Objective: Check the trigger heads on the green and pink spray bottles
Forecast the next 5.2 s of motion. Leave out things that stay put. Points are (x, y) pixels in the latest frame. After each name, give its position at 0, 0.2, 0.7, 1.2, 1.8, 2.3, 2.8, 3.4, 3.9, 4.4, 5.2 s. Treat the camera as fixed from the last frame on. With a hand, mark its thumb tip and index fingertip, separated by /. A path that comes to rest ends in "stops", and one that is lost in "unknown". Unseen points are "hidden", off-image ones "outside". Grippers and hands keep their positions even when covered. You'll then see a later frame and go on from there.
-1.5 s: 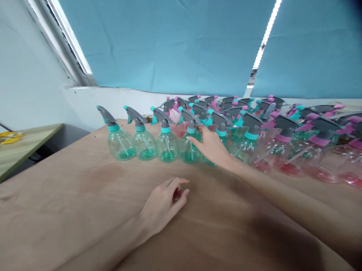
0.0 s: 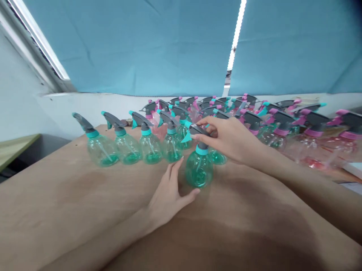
green spray bottle with grey and teal trigger: (200, 158) (211, 167) (251, 182) (272, 184) (277, 170) stops
left hand: (196, 189)/(185, 159) (221, 193)/(206, 156) (266, 214)/(251, 168) (291, 223)/(275, 171) (235, 195)/(234, 172) (235, 194)/(234, 173) (236, 194)/(234, 172) (236, 194)/(234, 173) (237, 195)/(233, 175) (237, 195)/(233, 175) (234, 196)/(232, 175)
right hand: (195, 136)/(197, 128) (210, 150)/(209, 139) (265, 181)/(252, 157) (274, 165)/(263, 156) (268, 148)/(267, 148) (269, 148)/(268, 152) (269, 151)/(260, 143) (268, 152)/(255, 135) (271, 151)/(258, 142) (268, 151)/(258, 147) unknown

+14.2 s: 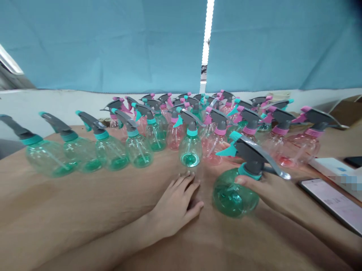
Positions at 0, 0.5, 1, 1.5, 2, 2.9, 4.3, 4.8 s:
green spray bottle with grey and teal trigger: (240, 181) (233, 180) (163, 159) (164, 148) (163, 145) (163, 141) stops
green spray bottle with grey and teal trigger: (191, 142) (191, 142) (191, 142) (191, 142) (191, 142) (190, 144) (241, 184) (240, 182)
left hand: (202, 205)/(200, 183) (196, 208)/(196, 189) (151, 199)/(156, 192) (152, 203)/(158, 195) (152, 202)/(158, 194) (152, 200)/(160, 191) (251, 221)/(244, 172) (237, 213)/(228, 169)
right hand: (232, 177)/(235, 169) (236, 194)/(239, 170) (158, 166)/(169, 148) (158, 150)/(169, 134) (159, 147)/(168, 133) (184, 123)/(191, 115) (251, 193)/(234, 147) (233, 157)/(228, 149)

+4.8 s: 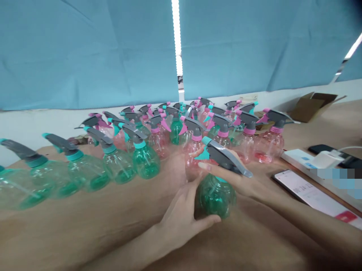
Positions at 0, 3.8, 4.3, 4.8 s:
left hand: (218, 219)/(207, 175) (192, 214)/(195, 195) stops
right hand: (202, 165)/(199, 158) (211, 170)/(204, 163) (211, 171)/(206, 164) unknown

